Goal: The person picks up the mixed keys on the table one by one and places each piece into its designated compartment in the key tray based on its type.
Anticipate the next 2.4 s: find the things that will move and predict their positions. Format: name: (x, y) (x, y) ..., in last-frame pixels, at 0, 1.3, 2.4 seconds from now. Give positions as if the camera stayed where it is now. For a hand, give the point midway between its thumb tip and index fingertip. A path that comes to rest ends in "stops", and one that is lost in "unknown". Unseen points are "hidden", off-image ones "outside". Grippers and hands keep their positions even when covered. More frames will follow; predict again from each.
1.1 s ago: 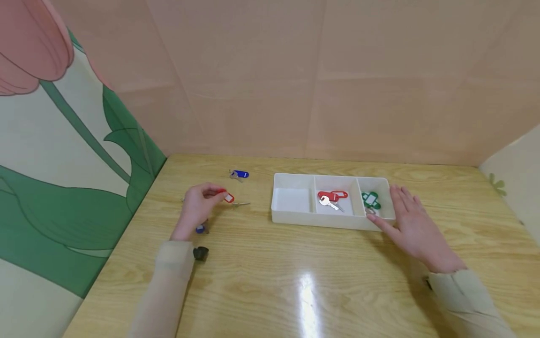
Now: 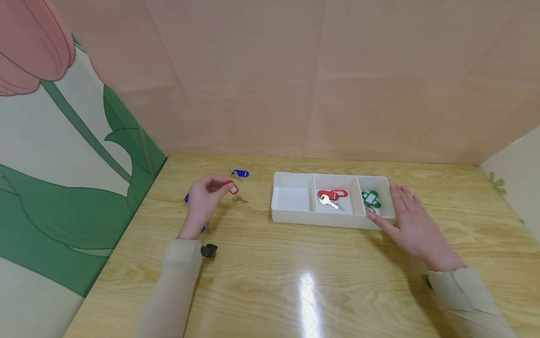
key with red tag: (235, 192) (243, 187) (259, 181)
left hand: (240, 184) (248, 176) (264, 173)

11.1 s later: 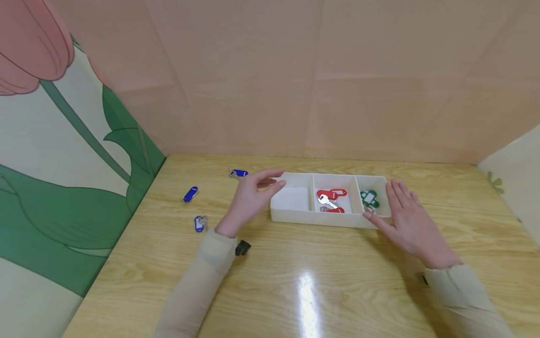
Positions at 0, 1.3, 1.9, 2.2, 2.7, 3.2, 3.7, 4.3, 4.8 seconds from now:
left hand: (294, 177) (264, 183) (243, 179) (235, 179) (225, 182) (220, 188) (220, 202) (216, 211) (217, 218)

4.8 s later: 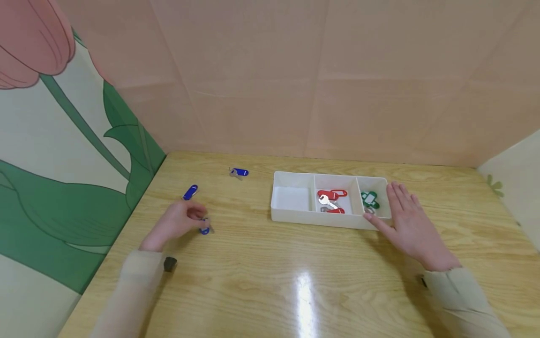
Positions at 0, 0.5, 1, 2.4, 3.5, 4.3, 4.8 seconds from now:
key with blue tag: (206, 227) (212, 230) (211, 231) (220, 228) (228, 221) (235, 216) (239, 213)
left hand: (217, 217) (222, 223) (222, 224) (229, 222) (238, 213) (245, 206) (249, 204)

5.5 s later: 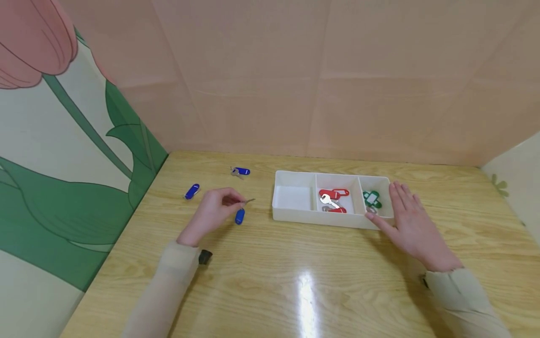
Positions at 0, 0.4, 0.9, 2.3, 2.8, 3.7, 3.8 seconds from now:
key with blue tag: (241, 212) (242, 213) (243, 213) (244, 213) (254, 204) stops
left hand: (254, 203) (255, 204) (256, 205) (258, 204) (263, 199) (266, 196) (267, 196)

